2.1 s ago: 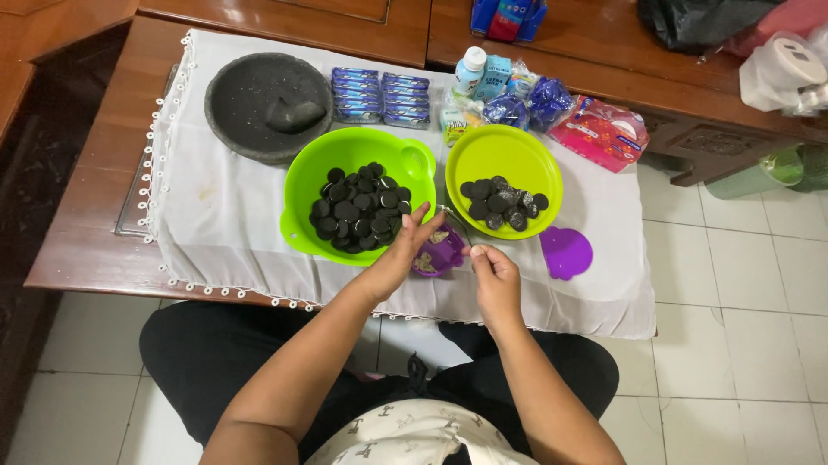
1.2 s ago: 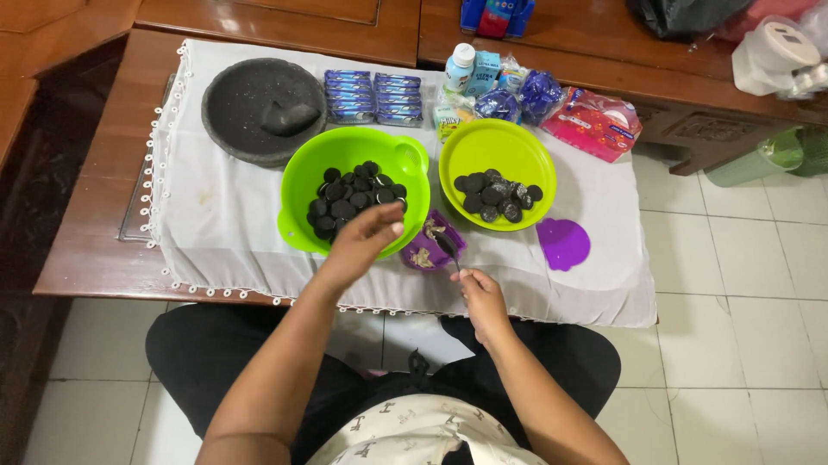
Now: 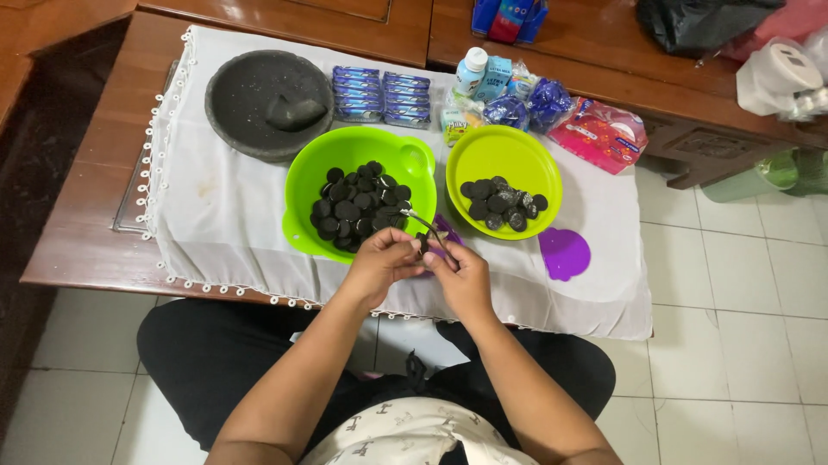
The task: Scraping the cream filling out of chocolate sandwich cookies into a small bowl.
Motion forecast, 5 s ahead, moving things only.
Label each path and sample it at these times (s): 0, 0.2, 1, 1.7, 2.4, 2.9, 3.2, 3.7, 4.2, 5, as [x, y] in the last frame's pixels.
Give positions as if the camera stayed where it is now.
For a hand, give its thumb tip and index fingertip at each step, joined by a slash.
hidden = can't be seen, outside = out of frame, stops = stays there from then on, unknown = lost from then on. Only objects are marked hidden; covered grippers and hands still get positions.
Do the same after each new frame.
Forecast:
metal spoon: [431, 230] [429, 234] [454, 227] [424, 223] [412, 227] [413, 228] [423, 226] [428, 229] stops
chocolate cookie half with thick cream: [419, 244] [420, 245] [433, 243] [396, 246] [363, 237] [364, 237] [372, 238] [374, 239] [373, 239] [381, 242]
chocolate cookie half with thin cream: [423, 242] [424, 244] [424, 250] [394, 218] [379, 213] [381, 213] [393, 214] [397, 216] [392, 216] [406, 221]
left hand: [413, 243]/[409, 243] [413, 246]/[414, 233] [417, 249]/[423, 243] [380, 219]/[398, 212] [390, 226]/[374, 202] [391, 225]/[375, 202] [396, 226]/[385, 206] [396, 226]/[388, 207] [397, 229]/[385, 208] [403, 230]/[399, 213]
right hand: [427, 258]/[430, 243] [429, 258]/[430, 243] [445, 249]/[443, 246] [434, 245]/[425, 246] [438, 255]/[432, 250] [438, 255]/[433, 250] [442, 251]/[438, 246] stops

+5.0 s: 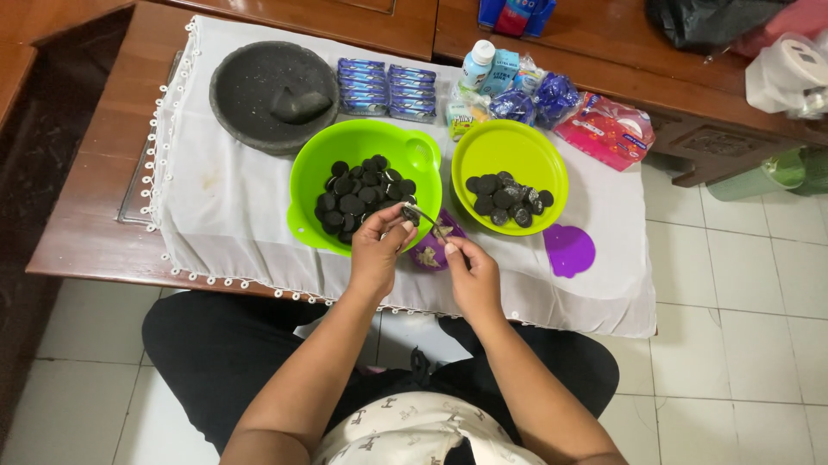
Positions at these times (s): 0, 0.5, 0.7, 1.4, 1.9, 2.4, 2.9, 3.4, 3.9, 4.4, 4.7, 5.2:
metal spoon: [433, 223] [433, 226] [443, 221] [447, 227] [448, 226] [448, 229] [533, 189] [431, 231] [442, 211] [416, 218] stops
chocolate cookie half with thick cream: [384, 236] [387, 238] [388, 241] [393, 249] [399, 254] [424, 273] [442, 267] [436, 250] [431, 231] [385, 202] [391, 203] [394, 205]
chocolate cookie half with thin cream: [410, 216] [413, 220] [397, 215] [401, 225] [411, 234] [444, 251] [518, 201] hidden hidden hidden hidden hidden
left hand: [407, 225]/[404, 207] [411, 232]/[406, 213] [390, 221]/[394, 208] [397, 227]/[397, 218] [405, 234]/[407, 225] [430, 244]/[441, 246] [422, 215]/[460, 225] [384, 197]/[434, 199] [421, 235]/[430, 226] [384, 212]/[377, 192] [389, 215]/[385, 195] [391, 214]/[390, 199]
right hand: [449, 247]/[445, 242] [446, 251]/[442, 245] [458, 247]/[453, 241] [461, 250]/[460, 245] [462, 249]/[459, 243] [447, 265]/[449, 242] [516, 208]/[529, 207] [436, 271]/[438, 240] [432, 251]/[435, 226] [439, 241]/[432, 237] stops

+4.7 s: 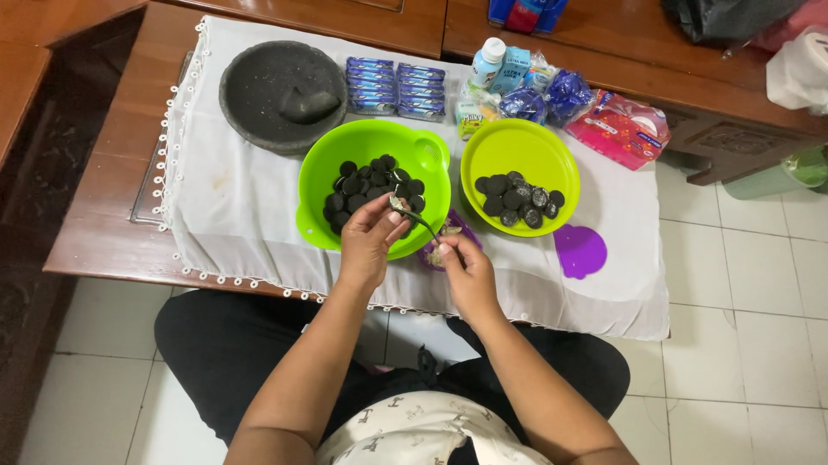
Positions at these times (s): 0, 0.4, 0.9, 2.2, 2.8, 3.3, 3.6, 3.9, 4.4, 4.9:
metal spoon: [424, 223] [427, 223] [427, 225] [444, 223] [447, 222] [448, 223] [455, 216] [444, 223] [456, 223] [532, 191]
chocolate cookie half with thick cream: [397, 204] [400, 206] [401, 207] [402, 217] [392, 217] [397, 219] [411, 229] [413, 233] [428, 243] [510, 214]
left hand: [395, 216]/[391, 196] [397, 215]/[397, 200] [401, 216]/[397, 199] [396, 225]/[398, 210] [381, 223]/[403, 210] [384, 225]/[409, 212] [404, 233]/[409, 217] [410, 240]/[412, 204] [425, 250]/[428, 216] [445, 234]/[438, 199]
right hand: [441, 248]/[436, 244] [440, 245]/[435, 240] [441, 247]/[435, 241] [454, 247]/[451, 241] [460, 244]/[454, 240] [458, 247]/[454, 242] [468, 241]/[464, 237] [460, 249]/[456, 243] [466, 246]/[460, 243] [515, 216]/[519, 213]

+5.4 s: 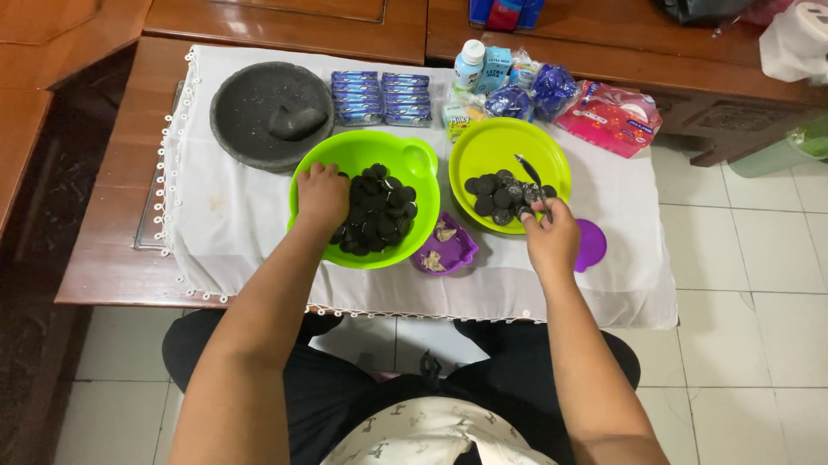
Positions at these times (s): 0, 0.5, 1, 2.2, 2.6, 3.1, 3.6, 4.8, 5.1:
metal spoon: [538, 185] [441, 215] [442, 221] [461, 216] [429, 218] [423, 221] [429, 220] [451, 227] [526, 178]
chocolate cookie half with cream: hidden [425, 221] [429, 231] [414, 215] [393, 209] [393, 207] [400, 207] [445, 246] [515, 192]
chocolate cookie half with a dab of cream: hidden [428, 224] [431, 234] [432, 241] [388, 240] hidden hidden [424, 274] [428, 260]
left hand: [341, 190]/[341, 190] [419, 216]/[418, 210] [423, 234]/[426, 222] [401, 219]/[413, 207] [388, 215]/[383, 199] [394, 219]/[383, 199] [399, 218]/[391, 199] [434, 239]/[446, 245] [396, 208]/[443, 217]
right hand: [524, 212]/[536, 209] [437, 239]/[442, 217] [441, 244]/[438, 229] [450, 244]/[445, 243] [450, 241]/[448, 239] [445, 244]/[443, 238] [449, 243]/[445, 238] [448, 258]/[449, 237] [506, 196]/[521, 189]

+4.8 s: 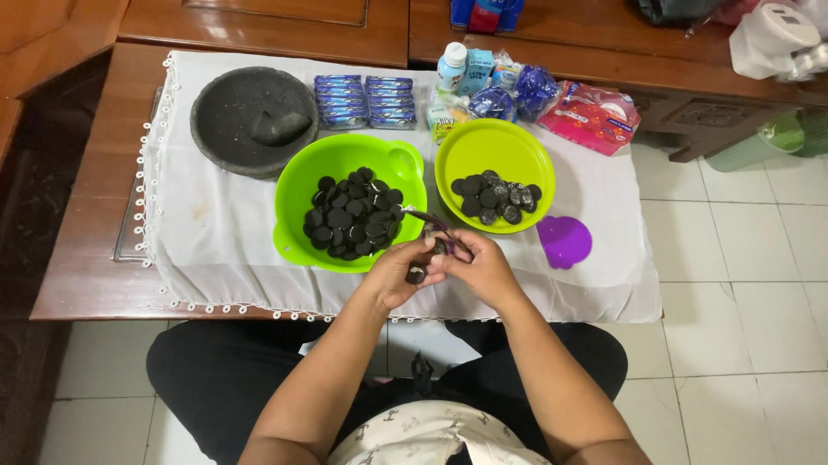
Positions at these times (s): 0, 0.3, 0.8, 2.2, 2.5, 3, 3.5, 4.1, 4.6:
metal spoon: [441, 226] [514, 175] [421, 231] [438, 226] [442, 228] [453, 250] [456, 269] [464, 266] [467, 259]
chocolate cookie half with cream: [436, 245] [504, 189] hidden hidden hidden hidden hidden hidden hidden
chocolate cookie half with a dab of cream: [415, 274] [420, 260] [425, 252] [418, 218] [421, 222] [440, 254] [434, 251] [429, 266] [430, 261]
left hand: [425, 238]/[437, 244] [386, 208]/[433, 216] [364, 200]/[419, 199] [416, 232]/[411, 211] [419, 235]/[413, 214] [440, 257]/[442, 249] [433, 254]/[437, 250] [434, 271]/[426, 258] [431, 266]/[427, 252]
right hand: [440, 257]/[439, 236] [495, 194]/[510, 186] [427, 272]/[424, 238] [454, 249]/[448, 244] [458, 249]/[453, 246] [467, 266]/[461, 274] [474, 280]/[470, 287] [482, 282]/[480, 274] [481, 276]/[479, 274]

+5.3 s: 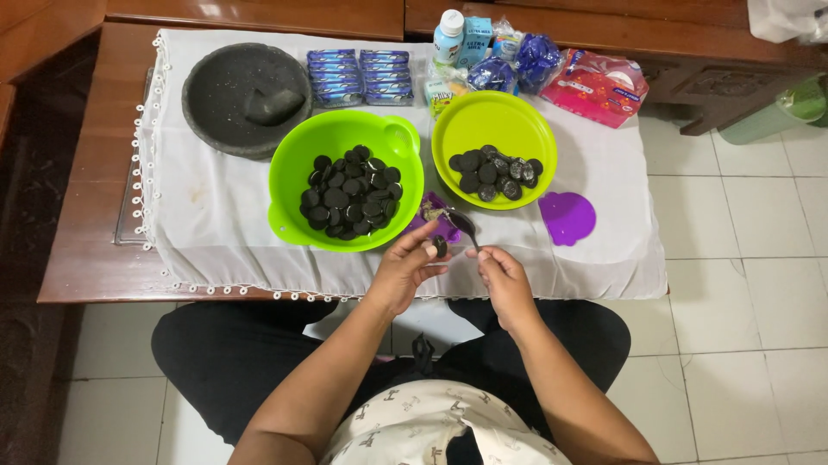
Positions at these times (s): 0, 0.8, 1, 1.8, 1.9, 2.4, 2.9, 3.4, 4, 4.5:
metal spoon: [472, 239] [536, 154] [535, 174] [426, 202] [416, 199] [390, 204] [420, 187] [521, 142] [400, 217] [403, 212]
chocolate cookie half with a dab of cream: [437, 247] [525, 180] hidden hidden hidden hidden hidden hidden hidden hidden
chocolate cookie half with cream: hidden hidden hidden [373, 183] [377, 191] [384, 219] [389, 221] [379, 220] [369, 197] [377, 203]
plain chocolate cookie half: hidden hidden hidden [374, 181] [378, 188] [386, 217] [398, 209] [493, 162] hidden hidden
left hand: [433, 249]/[437, 225] [383, 174]/[376, 163] [382, 170]/[381, 163] [362, 180]/[366, 184] [362, 190]/[373, 195] [373, 216]/[377, 211] [382, 220]/[387, 211] [371, 224]/[375, 209] [377, 215]/[361, 190] [384, 219]/[371, 198]
right hand: [481, 254]/[470, 252] [527, 169]/[524, 178] [527, 190]/[522, 191] [428, 224]/[422, 221] [414, 222]/[409, 218] [392, 226]/[391, 218] [411, 211]/[409, 210] [505, 158]/[502, 162] [426, 246]/[417, 242] [420, 237]/[414, 232]

